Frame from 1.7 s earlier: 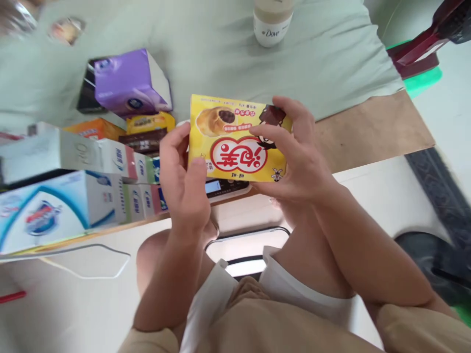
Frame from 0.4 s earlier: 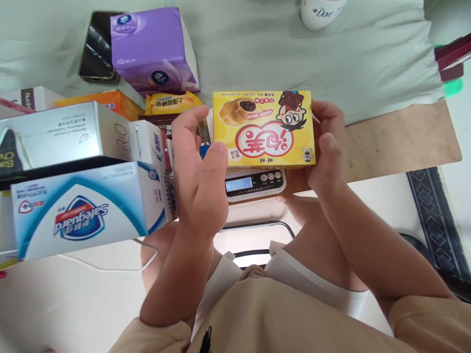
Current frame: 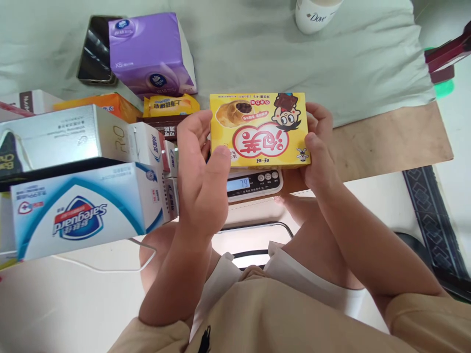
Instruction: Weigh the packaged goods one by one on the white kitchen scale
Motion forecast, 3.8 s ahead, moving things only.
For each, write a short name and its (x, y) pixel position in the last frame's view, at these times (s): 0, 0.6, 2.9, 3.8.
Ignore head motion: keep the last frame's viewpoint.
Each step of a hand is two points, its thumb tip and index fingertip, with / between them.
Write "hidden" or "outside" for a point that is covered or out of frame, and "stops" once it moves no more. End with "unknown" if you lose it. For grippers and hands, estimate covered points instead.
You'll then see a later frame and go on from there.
yellow cream puff snack box: (259, 130) (283, 83) (130, 22) (130, 22)
blue and white Safeguard soap box: (87, 212) (87, 212) (213, 175) (210, 230)
left hand: (232, 142)/(221, 117) (227, 153)/(216, 115) unknown
right hand: (303, 142)/(302, 108) (324, 101)/(329, 82) (242, 206)/(233, 159) (309, 148)/(299, 110)

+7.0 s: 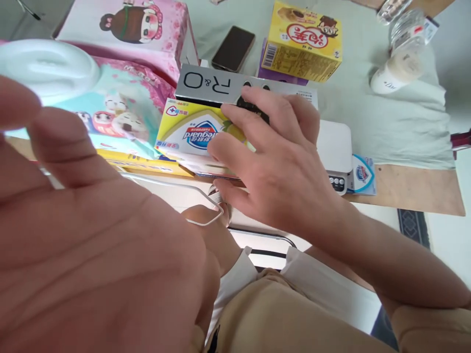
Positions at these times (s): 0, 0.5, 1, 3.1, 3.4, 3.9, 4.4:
yellow Safeguard soap box: (197, 135) (191, 139) (366, 173) (380, 134) (394, 126) (354, 133) (353, 134)
right hand: (227, 166)/(207, 149) (226, 151)/(199, 147) (359, 196)/(372, 186) (375, 148)/(387, 129) (399, 136)/(414, 120) (365, 138)/(364, 127) (381, 121)/(360, 118)

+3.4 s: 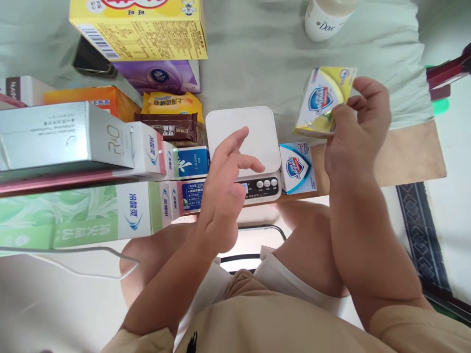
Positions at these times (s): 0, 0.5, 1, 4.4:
yellow Safeguard soap box: (324, 101) (289, 116) stops
green and white toothpaste box: (77, 216) (77, 216) (77, 216) (279, 196)
left hand: (242, 195)/(265, 173) (249, 194)/(264, 181) (262, 203)/(270, 191) (211, 266)/(230, 216)
right hand: (332, 114)/(345, 88) (301, 120)/(299, 105) (312, 94)/(293, 93) (320, 194)/(284, 103)

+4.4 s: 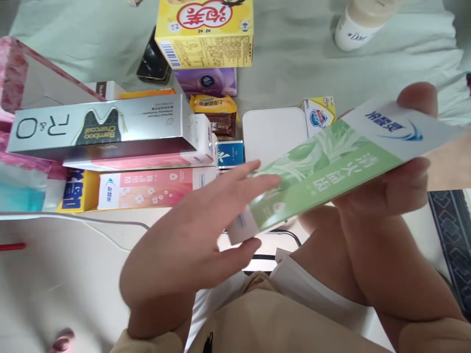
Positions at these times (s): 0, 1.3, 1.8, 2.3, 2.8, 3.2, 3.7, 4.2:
green and white toothpaste box: (335, 165) (291, 127) (291, 127) (289, 129) (382, 92) (401, 110) (361, 138) (356, 144)
left hand: (256, 234)/(281, 187) (275, 158)/(273, 131) (271, 152)/(267, 136) (276, 156)/(274, 142) (328, 219)/(329, 150) (307, 196)/(323, 160) (304, 185)/(316, 163) (322, 192)/(325, 170)
right hand: (374, 164)/(336, 91) (349, 147)/(320, 115) (336, 144)/(307, 121) (309, 151)/(289, 134) (324, 146)/(330, 135) (397, 133)/(415, 118) (370, 145)/(372, 125) (360, 144)/(364, 114)

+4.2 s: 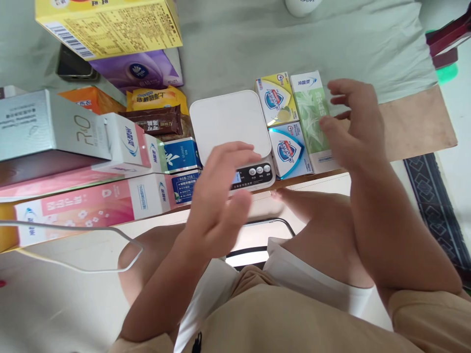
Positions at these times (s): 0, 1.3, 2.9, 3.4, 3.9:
left hand: (258, 195)/(269, 164) (283, 190)/(291, 179) unknown
right hand: (320, 124)/(320, 91) (300, 137)/(292, 99) (156, 191)/(97, 155) (120, 208)/(39, 161) unknown

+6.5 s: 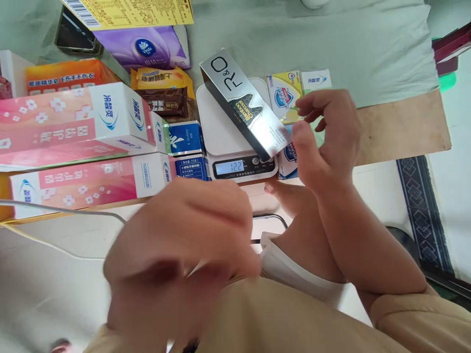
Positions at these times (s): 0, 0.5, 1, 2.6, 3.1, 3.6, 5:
silver R&O charcoal toothpaste box: (244, 104) (251, 100) (430, 34) (347, 122) stops
pink and white toothpaste box: (63, 125) (63, 125) (63, 125) (63, 125) outside hidden hidden
left hand: (234, 256)/(264, 274) (244, 148)/(260, 112) (263, 167)/(301, 103) unknown
right hand: (297, 126)/(291, 107) (257, 145)/(254, 108) (378, 113)/(438, 38) (272, 146)/(255, 123) (135, 159)/(99, 105) (173, 222)/(116, 186) (270, 153)/(263, 105)

